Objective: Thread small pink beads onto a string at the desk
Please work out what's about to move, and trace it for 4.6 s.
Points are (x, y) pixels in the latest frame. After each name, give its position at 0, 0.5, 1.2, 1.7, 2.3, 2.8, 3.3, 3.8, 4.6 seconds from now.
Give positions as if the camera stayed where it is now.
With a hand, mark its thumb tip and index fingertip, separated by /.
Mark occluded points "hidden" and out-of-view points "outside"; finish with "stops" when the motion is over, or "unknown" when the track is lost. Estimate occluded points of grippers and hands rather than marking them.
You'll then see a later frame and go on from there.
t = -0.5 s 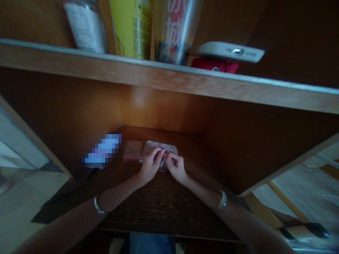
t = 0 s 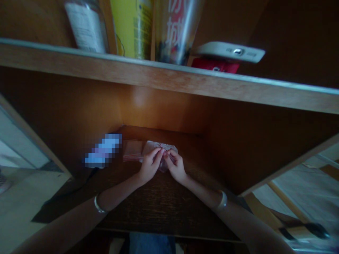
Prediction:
small clear zip bag with beads: (163, 163) (163, 163) (165, 162) (188, 160) (189, 147) (187, 148) stops
small clear zip bag: (133, 150) (133, 150) (133, 150) (133, 150) (133, 150) (137, 148) (141, 146) (148, 137) (156, 140)
left hand: (163, 151)/(166, 153) (163, 152)/(166, 153) (162, 148)/(164, 150) (182, 151)/(184, 147) (181, 147)/(183, 139) (146, 140)/(148, 137) (142, 139)/(143, 140) (139, 132)/(141, 134) (154, 146)/(151, 135)
right hand: (164, 154)/(166, 159) (165, 155)/(172, 166) (163, 152)/(166, 157) (186, 150)/(185, 149) (186, 146)/(186, 137) (177, 145)/(179, 133) (158, 153)/(155, 148) (159, 149)/(155, 146) (164, 150)/(161, 151)

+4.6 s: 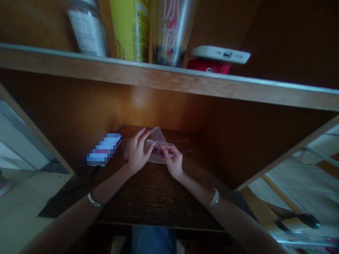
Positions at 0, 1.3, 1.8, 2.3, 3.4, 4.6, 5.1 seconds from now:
small clear zip bag: (155, 138) (156, 146) (156, 147) (157, 147) (161, 138) (155, 136) (154, 137)
left hand: (153, 144)/(150, 133) (158, 150)/(159, 150) (155, 146)/(154, 147) (155, 150)/(161, 146) (156, 152)/(165, 141) (155, 152)/(164, 139) (156, 153)/(165, 142)
right hand: (163, 148)/(161, 149) (161, 151)/(159, 152) stops

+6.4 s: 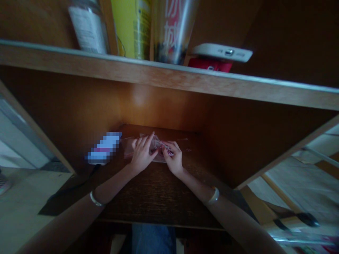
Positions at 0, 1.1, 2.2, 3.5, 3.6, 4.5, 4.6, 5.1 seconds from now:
left hand: (157, 147)/(155, 133) (158, 147)/(155, 134) (158, 149)/(159, 139) stops
right hand: (164, 147)/(161, 143) (158, 155)/(156, 154) (164, 146)/(162, 145) (158, 154)/(157, 152) (158, 154)/(157, 152) (163, 147)/(160, 145) (165, 146)/(161, 142) (160, 152)/(158, 150)

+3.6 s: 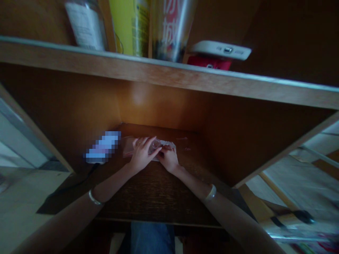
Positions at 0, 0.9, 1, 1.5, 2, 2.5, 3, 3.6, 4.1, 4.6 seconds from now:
right hand: (157, 153)/(156, 151) (161, 145)/(159, 144) (164, 145)/(160, 141) (159, 151)/(157, 149) (159, 151)/(158, 148) (160, 151)/(157, 151) (163, 147)/(160, 147) (159, 147)/(156, 148) (158, 152)/(156, 150) (157, 153)/(156, 151)

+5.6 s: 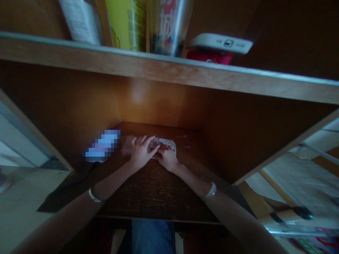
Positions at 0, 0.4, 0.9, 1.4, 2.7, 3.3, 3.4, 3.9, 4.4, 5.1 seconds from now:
small clear zip bag: (152, 144) (152, 144) (148, 141) (145, 142) (150, 144) (148, 143) (148, 143) (150, 144) stops
left hand: (157, 145)/(156, 138) (157, 145)/(156, 137) (152, 140)/(150, 132) (144, 132)/(148, 135) (157, 142)/(156, 141) (154, 140)/(154, 140) (155, 140)/(154, 140) (158, 142)/(156, 141) (159, 143)/(157, 141) (159, 145)/(158, 142)
right hand: (155, 154)/(152, 152) (156, 153)/(153, 149) (157, 152)/(154, 151) (153, 156)/(151, 155) (162, 143)/(160, 140) (156, 153)/(153, 154) (155, 154)/(153, 153) (156, 154)/(152, 154) (158, 151)/(155, 150) (160, 146)/(158, 146)

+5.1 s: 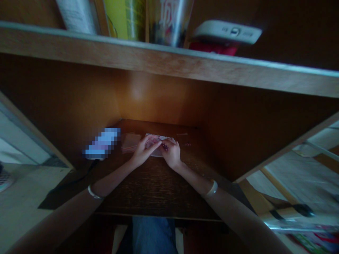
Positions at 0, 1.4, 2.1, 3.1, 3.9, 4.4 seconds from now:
small clear zip bag: (152, 143) (144, 140) (143, 139) (149, 141) (153, 144) (153, 143)
left hand: (160, 142)/(158, 139) (149, 134)/(149, 134) (148, 133)/(148, 133) (155, 139)/(154, 137) (159, 143)/(160, 143) (158, 144)/(159, 141)
right hand: (161, 144)/(158, 144) (158, 148)/(154, 142) (153, 153)/(148, 148) (156, 149)/(151, 149) (163, 143)/(157, 140) (161, 143)/(157, 139)

